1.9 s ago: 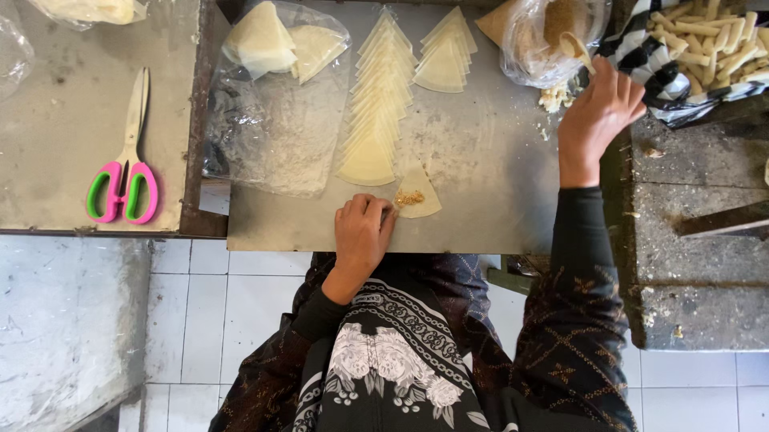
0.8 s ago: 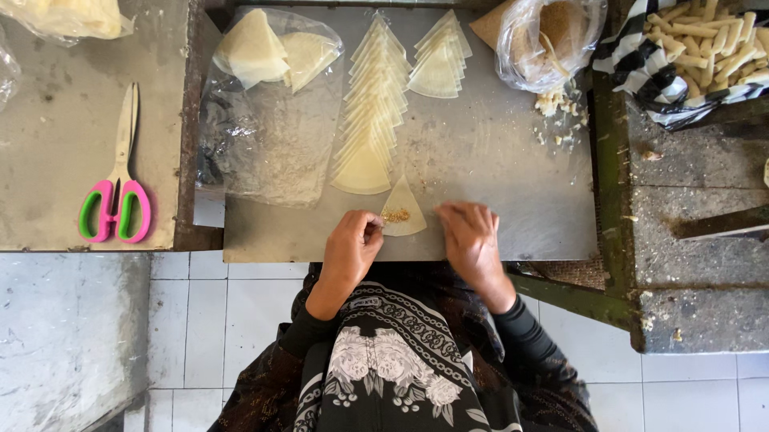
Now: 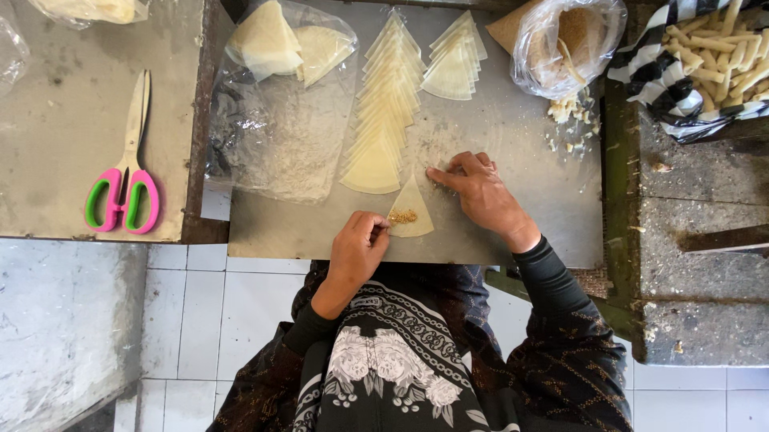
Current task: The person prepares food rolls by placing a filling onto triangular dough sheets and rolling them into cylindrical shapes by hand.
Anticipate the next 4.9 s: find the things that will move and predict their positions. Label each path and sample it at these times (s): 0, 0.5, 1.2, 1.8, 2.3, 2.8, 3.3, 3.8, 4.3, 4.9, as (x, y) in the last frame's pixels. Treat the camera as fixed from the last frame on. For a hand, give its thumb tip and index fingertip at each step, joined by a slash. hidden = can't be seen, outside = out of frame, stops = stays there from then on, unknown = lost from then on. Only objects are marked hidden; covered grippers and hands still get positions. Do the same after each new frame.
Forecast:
right hand: (464, 185)/(430, 173) (458, 207)/(431, 180) (461, 220)/(426, 204) (435, 238)/(424, 207) (467, 225)/(444, 201) (466, 217)/(434, 197) (427, 218)/(423, 209) (474, 190)/(458, 178) (474, 214)/(442, 190) (470, 218)/(439, 204)

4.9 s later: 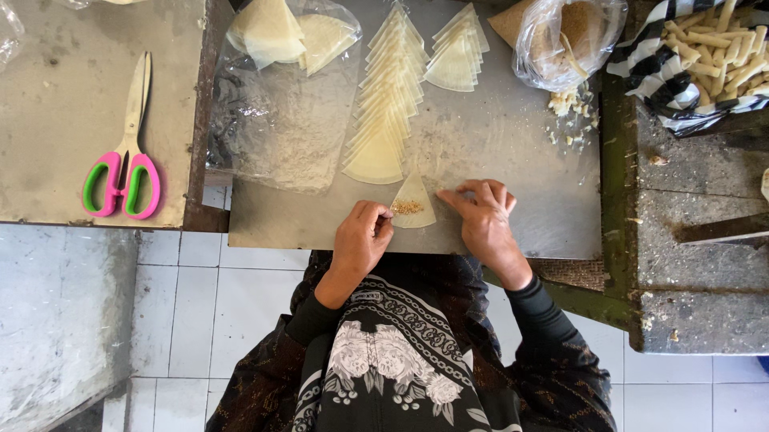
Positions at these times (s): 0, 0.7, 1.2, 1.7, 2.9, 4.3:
left hand: (389, 222)/(387, 214) (390, 220)/(387, 211) (401, 217)/(395, 199) (407, 218)/(406, 198) (406, 215)/(403, 203) (411, 217)/(409, 207)
right hand: (471, 208)/(442, 194) (433, 211)/(430, 203) (437, 219)/(438, 208) (437, 222)/(437, 212) (417, 220)/(420, 206) (427, 217)/(427, 209)

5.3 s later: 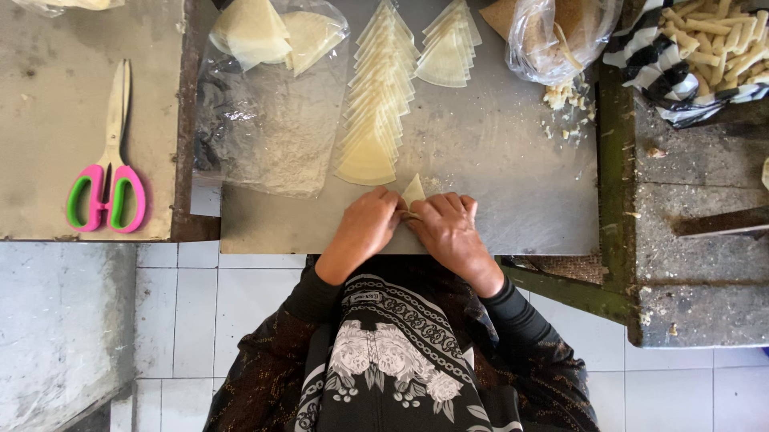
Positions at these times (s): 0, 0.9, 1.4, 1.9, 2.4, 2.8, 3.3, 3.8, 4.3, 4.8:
triangular dough sheet: (412, 198) (412, 193) (411, 197) (411, 196) (408, 195) (410, 194) (405, 171) (407, 168) (660, 50) hidden
left hand: (399, 214)/(398, 209) (400, 203)/(397, 198) (401, 214)/(397, 204) (399, 204)/(393, 198) (397, 200)/(392, 193) (400, 197)/(395, 192) (390, 183)/(389, 172) (393, 185)/(391, 175) (389, 153)/(388, 146) (361, 144)/(354, 140)
right hand: (411, 220)/(415, 211) (416, 209)/(411, 202) (411, 216)/(413, 207) (410, 210)/(410, 203) (413, 208)/(410, 201) (422, 216)/(417, 192) (406, 191)/(418, 147) (418, 172)/(416, 160) (667, 61)/(662, 70) (558, 85)/(572, 73)

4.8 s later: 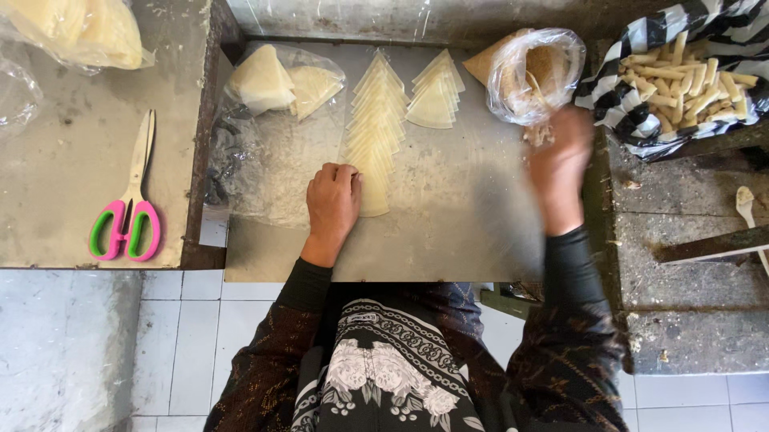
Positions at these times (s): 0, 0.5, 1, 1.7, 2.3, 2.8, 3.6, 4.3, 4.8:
triangular dough sheet: hidden (365, 189) (356, 193) (358, 188) (459, 127) (425, 175) stops
small plastic spoon: (536, 90) (536, 90) (536, 90) (536, 90) (536, 90) (538, 89) (541, 87) (551, 98) (442, 180)
left hand: (359, 177)/(353, 173) (334, 163)/(333, 157) (332, 161)/(334, 157) (328, 160)/(335, 162) (379, 170)/(378, 167) (413, 175)/(403, 166) (410, 178)/(403, 167) (405, 174)/(401, 164) (400, 174)/(399, 166)
right hand: (533, 124)/(544, 113) (369, 221)/(359, 208) (363, 202)/(365, 196) (373, 181)/(377, 178) (464, 149)/(449, 133) (426, 208)/(418, 191) (551, 103)/(550, 103) (569, 117)/(563, 114) (464, 181)/(461, 177)

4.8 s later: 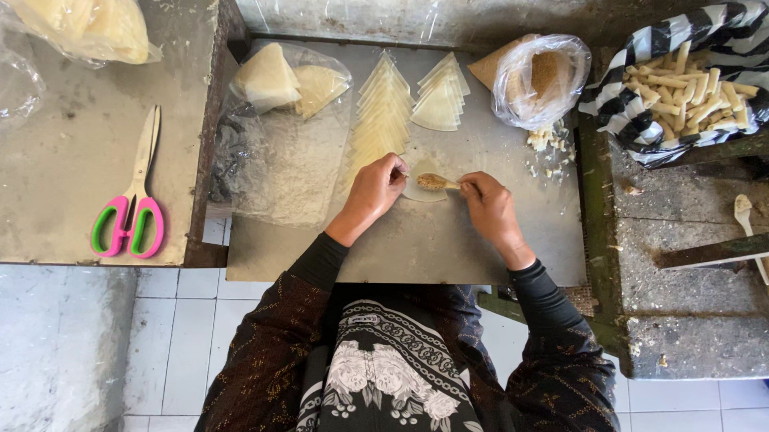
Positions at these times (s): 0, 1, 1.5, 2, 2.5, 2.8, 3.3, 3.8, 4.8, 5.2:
small plastic spoon: (443, 184) (441, 176) (451, 173) (555, 86) (545, 93) stops
left hand: (402, 177)/(400, 169) (404, 177)/(400, 169) (403, 178)/(399, 170) (407, 173)/(404, 168) (409, 177)/(407, 170) (412, 182)/(409, 173) (414, 184)/(410, 174) (416, 190)/(413, 184) (413, 202)/(412, 184) (417, 194)/(412, 185)
right hand: (466, 185)/(463, 181) (459, 182)/(458, 177) (474, 176)/(471, 173) (577, 90)/(577, 93) (452, 203)/(454, 189) (446, 195)/(446, 187) (429, 189)/(428, 180) (435, 188)/(435, 180) (429, 195)/(427, 186) (424, 195)/(424, 185)

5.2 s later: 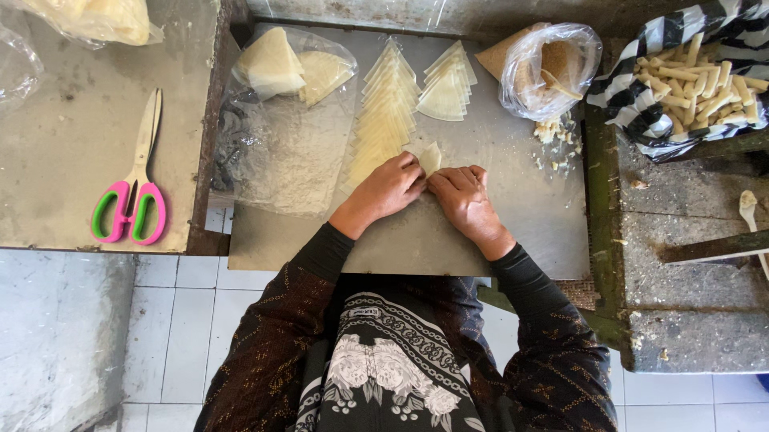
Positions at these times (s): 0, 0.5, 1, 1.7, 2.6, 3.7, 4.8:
left hand: (424, 187)/(419, 178) (422, 183)/(421, 176) (427, 175)/(424, 163) (421, 178)/(417, 172) (424, 178)/(420, 170) (422, 166)/(419, 162) (423, 179)/(420, 174)
right hand: (431, 189)/(432, 178) (435, 183)/(433, 176) (441, 178)/(439, 169) (432, 184)/(434, 178) (434, 178)/(436, 172) (438, 175)/(439, 164) (445, 185)/(444, 177)

